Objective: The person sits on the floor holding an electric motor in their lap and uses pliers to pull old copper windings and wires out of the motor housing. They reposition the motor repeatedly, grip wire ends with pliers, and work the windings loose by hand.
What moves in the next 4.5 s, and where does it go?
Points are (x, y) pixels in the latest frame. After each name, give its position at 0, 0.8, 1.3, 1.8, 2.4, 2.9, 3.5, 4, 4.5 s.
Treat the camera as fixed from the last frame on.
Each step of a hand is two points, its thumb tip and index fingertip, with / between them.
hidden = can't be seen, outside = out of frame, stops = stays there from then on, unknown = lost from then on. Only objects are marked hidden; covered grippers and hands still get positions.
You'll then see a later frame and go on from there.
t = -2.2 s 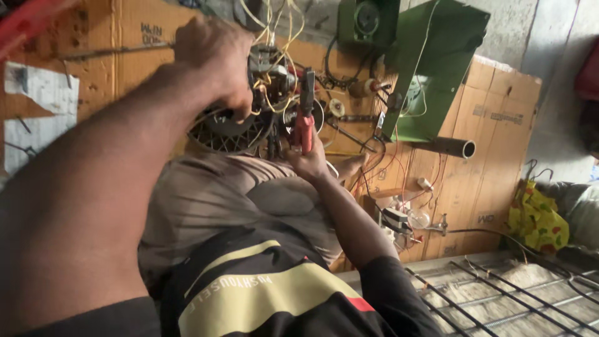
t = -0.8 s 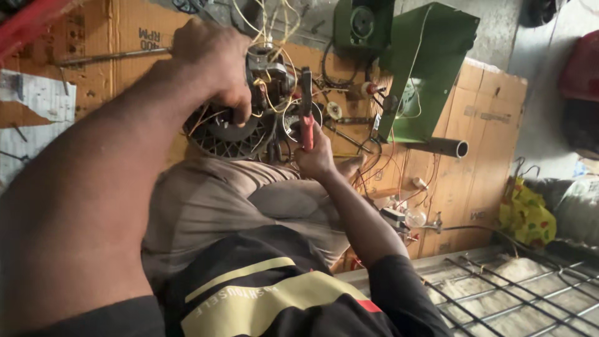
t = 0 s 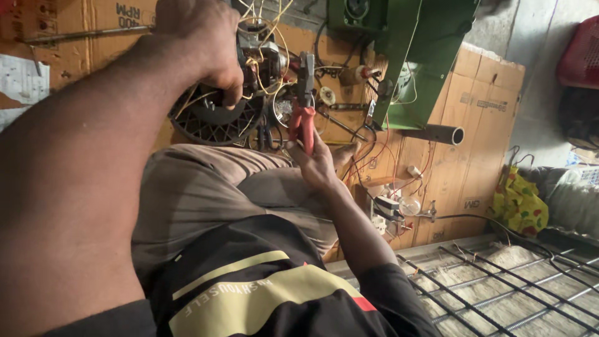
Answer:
electric motor with yellow wires: (251, 56) (252, 60) (256, 73) (243, 74) (246, 60) (245, 68) (241, 65) (246, 57) (249, 65)
red-handled combination pliers: (305, 106) (300, 110) (300, 125) (318, 119) (295, 101) (298, 113) (312, 108) (301, 91) (304, 103)
left hand: (229, 103)/(217, 40) (227, 103)/(219, 41) (231, 97)/(235, 39) (248, 48)/(246, 30) (222, 87)/(210, 36) (224, 89)/(221, 38) (234, 96)/(225, 30) (222, 105)/(214, 36) (221, 106)/(214, 39)
right hand: (285, 140)/(292, 115) (285, 151)/(286, 131) (289, 170)/(288, 157) (324, 174)/(319, 174) (270, 128)/(279, 117) (287, 128)/(283, 108) (314, 173)/(315, 168) (284, 125)/(283, 99) (293, 129)/(291, 110)

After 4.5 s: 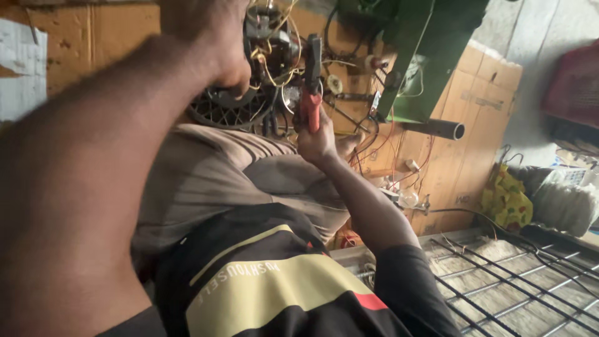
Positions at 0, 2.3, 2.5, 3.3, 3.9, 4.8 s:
electric motor with yellow wires: (262, 47) hidden (254, 47) (246, 25) (230, 36) (241, 34)
red-handled combination pliers: (313, 91) (306, 90) (308, 95) (349, 92) (286, 146) (295, 139)
right hand: (300, 116)/(299, 97) (298, 123)/(296, 104) (299, 129)/(301, 113) (346, 146)/(339, 119) (294, 192)/(294, 166) (304, 185)/(311, 154)

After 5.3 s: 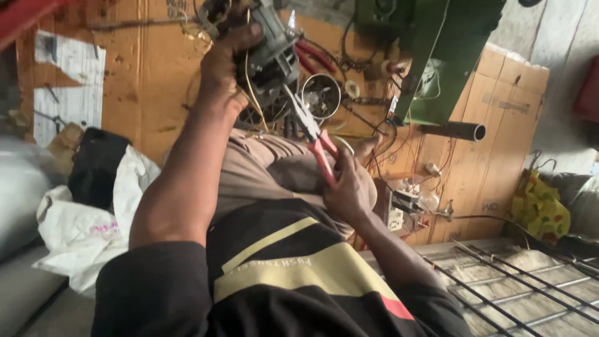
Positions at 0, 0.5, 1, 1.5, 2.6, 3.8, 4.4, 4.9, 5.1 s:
electric motor with yellow wires: (262, 45) (259, 53) (251, 57) (259, 55) (264, 52) (266, 50) (263, 50) (249, 12) (255, 35)
red-handled combination pliers: (317, 138) (310, 150) (306, 151) (305, 153) (309, 153) (312, 151) (312, 143) (428, 121) (374, 126)
left hand: (258, 23)/(273, 23) (261, 40)/(270, 38) (244, 37)/(261, 35) (249, 32)/(265, 28) (258, 37)/(263, 28) (256, 23)/(258, 23) (263, 2)/outside (272, 53)/outside (271, 76)/(250, 17)
right hand: (320, 191)/(322, 168) (328, 204)/(298, 178) (332, 197)/(303, 167) (331, 207)/(303, 185) (325, 212)/(321, 201) (331, 210)/(313, 184) (333, 186)/(314, 160) (390, 165)/(386, 152) (357, 165)/(352, 152)

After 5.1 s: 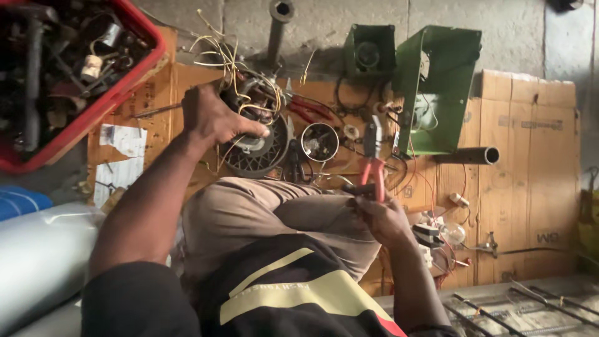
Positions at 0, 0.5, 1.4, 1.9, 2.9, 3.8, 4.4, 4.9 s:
electric motor with yellow wires: (249, 101) (266, 110) (261, 111) (264, 109) (265, 108) (268, 110) (273, 119) (275, 120)
red-handled combination pliers: (373, 161) (343, 139) (332, 138) (325, 134) (331, 131) (330, 137) (328, 151) (336, 156)
left hand: (265, 130)/(245, 89) (276, 136)/(250, 92) (269, 142)/(263, 89) (269, 142)/(252, 96) (271, 140)/(252, 97) (265, 146)/(252, 101) (272, 154)/(257, 100) (266, 149)/(259, 97)
right hand: (363, 200)/(357, 188) (333, 186)/(331, 176) (321, 180)/(321, 172) (319, 172)/(317, 163) (326, 164)/(333, 137) (322, 166)/(325, 145) (322, 175)/(321, 158) (335, 186)/(335, 169)

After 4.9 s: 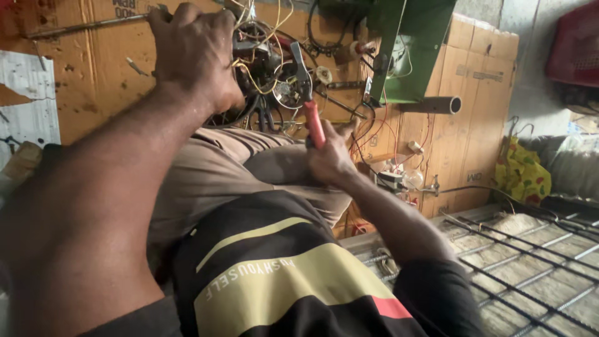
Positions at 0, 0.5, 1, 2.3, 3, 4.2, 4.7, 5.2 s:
electric motor with yellow wires: (243, 56) (243, 45) (251, 50) (240, 38) (241, 42) (257, 54) stops
red-handled combination pliers: (310, 103) (324, 81) (305, 92) (301, 89) (303, 84) (301, 96) (310, 102) (326, 89)
left hand: (233, 93)/(222, 22) (249, 73)/outside (242, 90)/(231, 18) (234, 82)/(212, 21) (233, 84)/(207, 47) (242, 93)/(224, 62) unknown
right hand: (309, 137)/(309, 118) (330, 143)/(335, 155) (289, 116)/(293, 85) (287, 122)/(300, 87) (290, 115)/(304, 80) (289, 116)/(288, 94) (302, 140)/(304, 123) (334, 152)/(338, 157)

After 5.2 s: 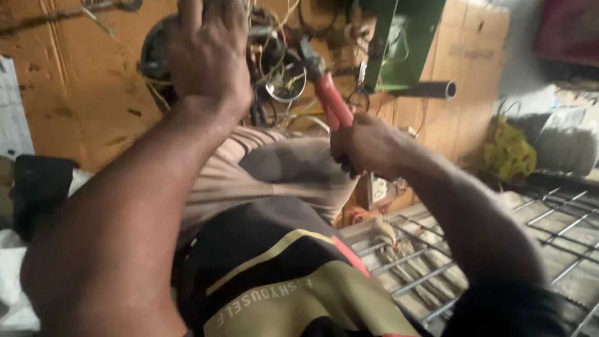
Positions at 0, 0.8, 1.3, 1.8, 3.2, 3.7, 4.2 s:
red-handled combination pliers: (323, 81) (293, 78) (298, 92) (313, 92) (293, 88) (297, 90) (325, 91)
left hand: (235, 42)/outside (227, 87)/(213, 21) unknown
right hand: (334, 147)/(337, 152) (279, 105)/(277, 93) (288, 123)/(284, 106) (312, 138)/(310, 142) (275, 97)/(276, 69) (288, 114)/(284, 96) (323, 140)/(326, 151)

